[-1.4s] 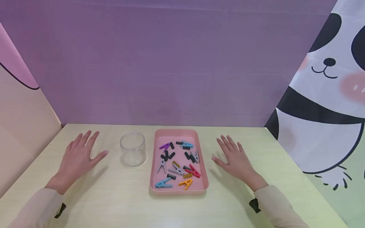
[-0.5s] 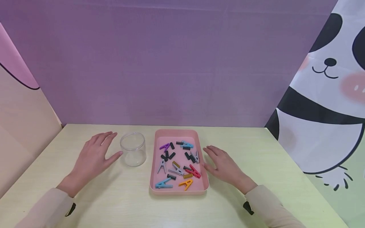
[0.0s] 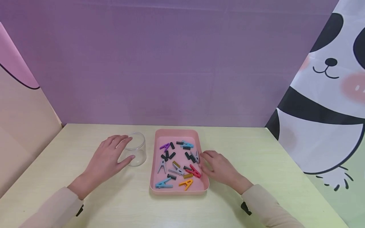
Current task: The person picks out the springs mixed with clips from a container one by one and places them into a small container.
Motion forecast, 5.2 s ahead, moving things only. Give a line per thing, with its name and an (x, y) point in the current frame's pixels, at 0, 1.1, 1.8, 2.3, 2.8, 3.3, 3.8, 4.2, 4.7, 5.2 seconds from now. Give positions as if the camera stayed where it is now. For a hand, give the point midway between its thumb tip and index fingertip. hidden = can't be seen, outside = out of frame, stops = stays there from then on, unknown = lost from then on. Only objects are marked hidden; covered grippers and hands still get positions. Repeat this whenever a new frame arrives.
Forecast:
black open-coil spring: (172, 176) (172, 176) (172, 176) (172, 176) (172, 177) (172, 176) (170, 174) (168, 166) (158, 150) (144, 137)
left hand: (141, 147) (167, 160) (176, 170) (176, 172) (177, 174) (177, 174) (176, 172) (172, 164) (162, 149) (149, 137)

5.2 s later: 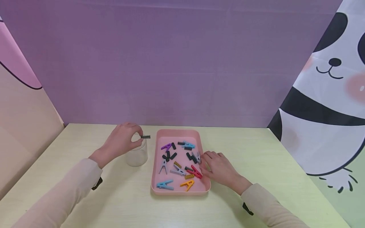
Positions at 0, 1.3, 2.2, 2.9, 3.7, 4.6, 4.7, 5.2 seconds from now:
black open-coil spring: (145, 137) (135, 141) (128, 155) stops
left hand: (150, 137) (143, 140) (145, 138) (162, 141) (175, 154) stops

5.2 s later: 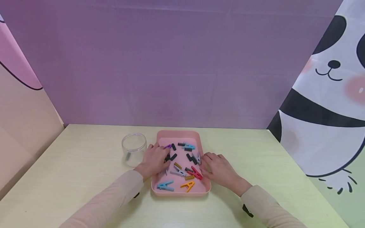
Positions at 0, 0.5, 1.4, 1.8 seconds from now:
short black spring: (166, 159) (166, 158) (165, 146) (161, 139)
left hand: (177, 156) (177, 155) (176, 146) (172, 139)

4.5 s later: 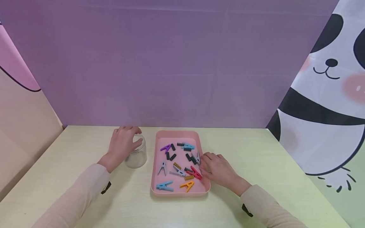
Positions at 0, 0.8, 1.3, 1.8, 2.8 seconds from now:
left hand: (150, 135) (168, 145) (174, 153) stops

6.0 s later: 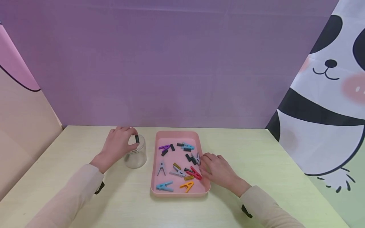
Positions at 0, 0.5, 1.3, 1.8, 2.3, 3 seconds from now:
short black spring: (137, 139) (135, 141) (132, 166) (132, 166) (132, 166) hidden
left hand: (146, 139) (143, 140) (144, 138) (153, 137) (165, 141) (174, 151)

